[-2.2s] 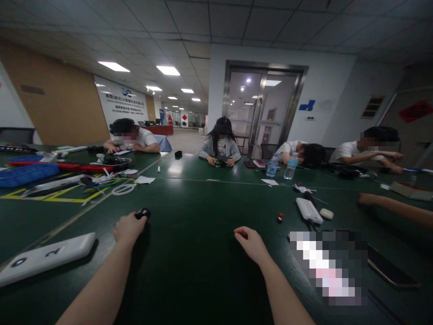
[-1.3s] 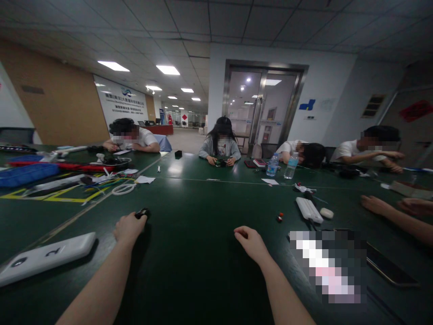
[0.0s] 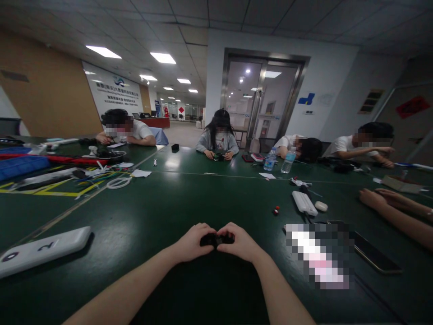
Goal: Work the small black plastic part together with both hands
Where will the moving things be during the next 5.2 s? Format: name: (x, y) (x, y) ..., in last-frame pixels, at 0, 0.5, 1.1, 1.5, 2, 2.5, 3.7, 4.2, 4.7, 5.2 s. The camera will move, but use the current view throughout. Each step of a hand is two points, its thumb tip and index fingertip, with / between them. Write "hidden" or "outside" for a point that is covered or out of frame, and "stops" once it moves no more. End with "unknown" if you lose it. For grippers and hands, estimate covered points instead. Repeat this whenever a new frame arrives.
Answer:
right hand: (220, 249)/(218, 236) (236, 220)/(237, 217) (237, 220)/(237, 219) (238, 222)/(238, 217) (238, 221)/(238, 217) (239, 223)/(238, 216) (240, 221)/(238, 216) (238, 221)/(238, 218) (232, 222)/(231, 216) (217, 243)/(211, 239)

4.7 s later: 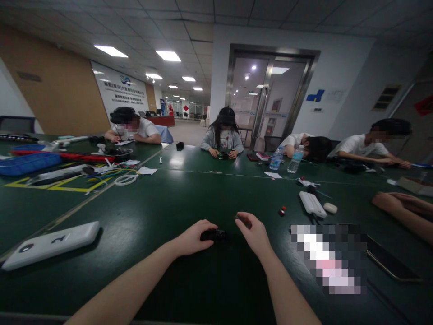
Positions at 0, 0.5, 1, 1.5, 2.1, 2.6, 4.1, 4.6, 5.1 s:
small black plastic part: (214, 235) (212, 235) (211, 235) (185, 210) (137, 203) stops
left hand: (212, 244)/(219, 230) (212, 243)/(219, 230) (212, 243)/(219, 229) (182, 216)/(184, 207) (136, 205)/(129, 209) (139, 204)/(129, 207) stops
right hand: (237, 221)/(235, 215) (221, 242)/(216, 237) (219, 243)/(215, 237) (236, 225)/(232, 221) (236, 228)/(232, 225) stops

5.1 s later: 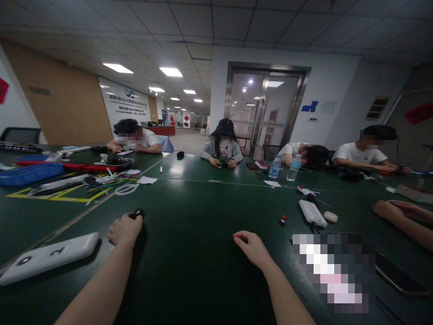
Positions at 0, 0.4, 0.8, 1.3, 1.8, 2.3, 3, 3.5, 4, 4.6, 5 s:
small black plastic part: (137, 214) (138, 214) (138, 214) (143, 213) (146, 213) (159, 214) (215, 247) (217, 246) (214, 244) stops
tiny gray insert: hidden hidden hidden hidden hidden hidden (223, 244) (247, 226) stops
left hand: (140, 215)/(130, 216) (140, 215)/(130, 215) (141, 215)/(131, 215) (143, 216)/(136, 211) (145, 217)/(141, 214) (162, 219)/(158, 214) (215, 256)/(222, 242) (213, 254)/(221, 238) stops
right hand: (236, 240)/(232, 236) (236, 240)/(232, 236) (236, 239)/(232, 236) (236, 240)/(232, 236) (236, 239)/(232, 236) (235, 239)/(231, 236) (226, 249)/(224, 244) (247, 227)/(247, 225) (248, 228)/(248, 227) (244, 231)/(245, 231) (245, 227)/(246, 225)

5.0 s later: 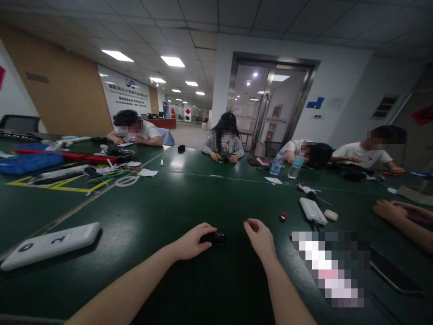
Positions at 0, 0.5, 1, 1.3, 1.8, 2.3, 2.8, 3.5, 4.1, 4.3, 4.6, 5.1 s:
small black plastic part: (214, 237) (211, 238) (211, 238) (211, 238) (189, 216) (136, 205) stops
tiny gray insert: (246, 221) (220, 238) (219, 240) hidden hidden hidden hidden hidden hidden hidden hidden hidden
left hand: (211, 245)/(219, 231) (211, 246)/(220, 232) (211, 245)/(220, 232) (211, 245)/(219, 232) (186, 221)/(189, 212) (139, 206)/(129, 208) (140, 207)/(129, 208) (140, 207)/(129, 208) (140, 207)/(130, 206) (140, 207)/(131, 207) (140, 207)/(131, 207) (144, 205)/(134, 207)
right hand: (246, 223)/(246, 220) (221, 243)/(218, 238) (220, 245)/(216, 239) (219, 245)/(215, 239) (234, 232)/(230, 229) stops

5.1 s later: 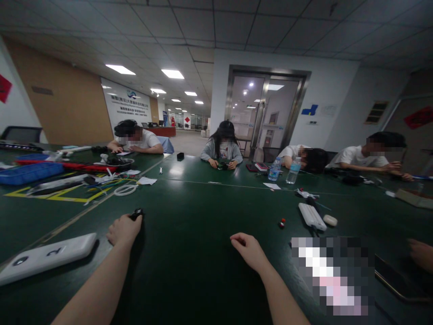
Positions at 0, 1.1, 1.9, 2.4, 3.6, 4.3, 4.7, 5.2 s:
small black plastic part: (137, 214) (215, 249) (211, 247) (212, 247) (211, 246) (211, 247) stops
tiny gray insert: hidden hidden (227, 234) (238, 228) (242, 224) (222, 242) hidden hidden
left hand: (142, 215)/(132, 216) (212, 257)/(218, 244) (208, 255)/(216, 244) (209, 255)/(216, 242) (209, 254)/(215, 242) (209, 255)/(215, 243) (208, 256)/(215, 240) (208, 256)/(216, 251)
right hand: (233, 241)/(229, 240) (225, 253)/(224, 238) (229, 237)/(227, 235) (238, 232)/(237, 230) (245, 224)/(241, 224) (224, 241)/(223, 233) (217, 254)/(212, 248) (217, 254)/(212, 250)

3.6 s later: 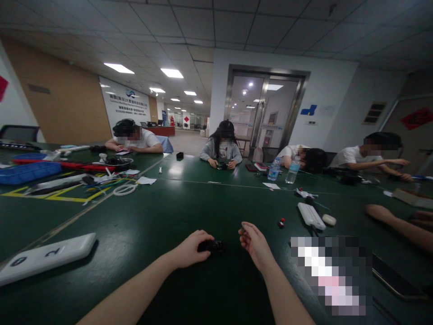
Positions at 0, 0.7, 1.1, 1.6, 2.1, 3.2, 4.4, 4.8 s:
small black plastic part: (211, 246) (210, 247) (208, 246) (209, 249) (209, 249) (211, 247) (128, 215) (127, 215)
tiny gray insert: (242, 224) (222, 241) hidden hidden hidden hidden hidden hidden
left hand: (209, 254)/(215, 242) (209, 255)/(215, 243) (208, 255)/(215, 239) (208, 256)/(216, 250) (208, 256)/(216, 250) (208, 258)/(220, 253) (126, 216)/(128, 212) (125, 217)/(125, 213)
right hand: (244, 224)/(241, 224) (224, 241)/(223, 233) (217, 254)/(212, 248) (217, 254)/(212, 249) (218, 255)/(213, 250) (217, 253)/(212, 252) (233, 240)/(229, 237) (233, 241)/(229, 237)

